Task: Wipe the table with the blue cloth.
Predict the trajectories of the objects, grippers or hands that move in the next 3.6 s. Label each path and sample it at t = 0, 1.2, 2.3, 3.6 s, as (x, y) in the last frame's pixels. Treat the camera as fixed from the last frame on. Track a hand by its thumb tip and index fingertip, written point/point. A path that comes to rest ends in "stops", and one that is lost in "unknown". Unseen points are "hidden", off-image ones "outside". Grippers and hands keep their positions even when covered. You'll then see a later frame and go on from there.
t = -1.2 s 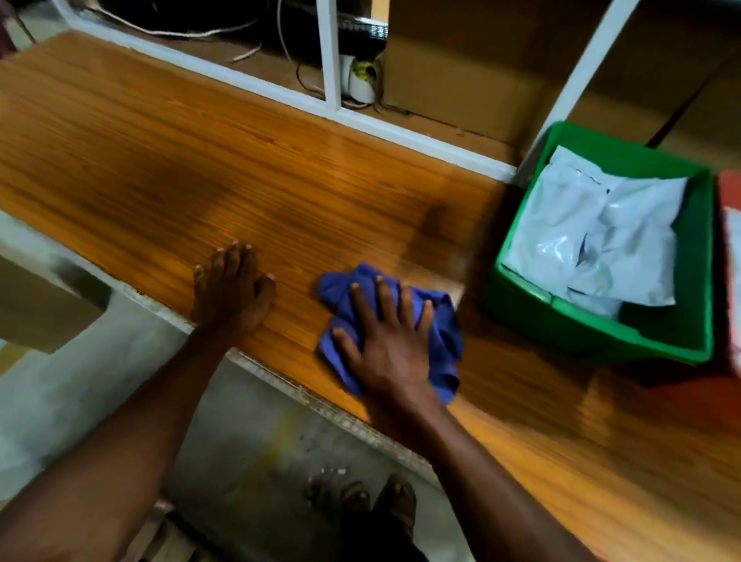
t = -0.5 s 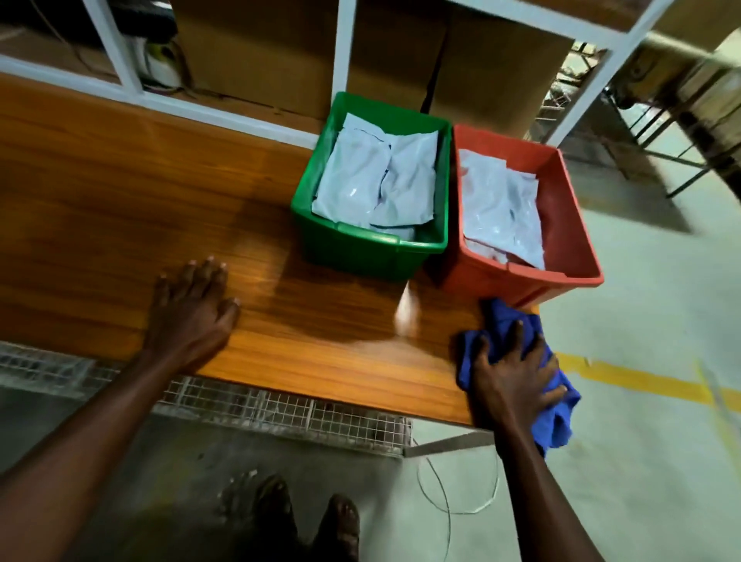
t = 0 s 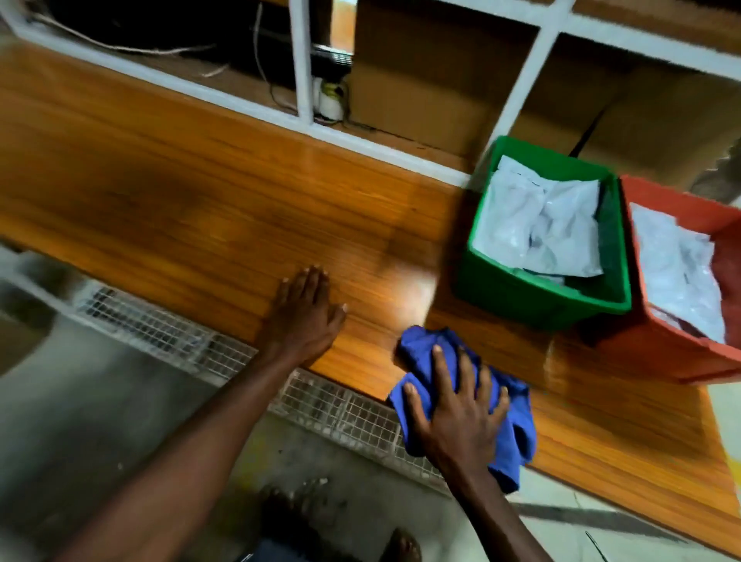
blue cloth: (463, 406) (12, 200) outside outside
left hand: (344, 307)/(325, 274) outside outside outside
right hand: (409, 389)/(437, 357) outside outside outside

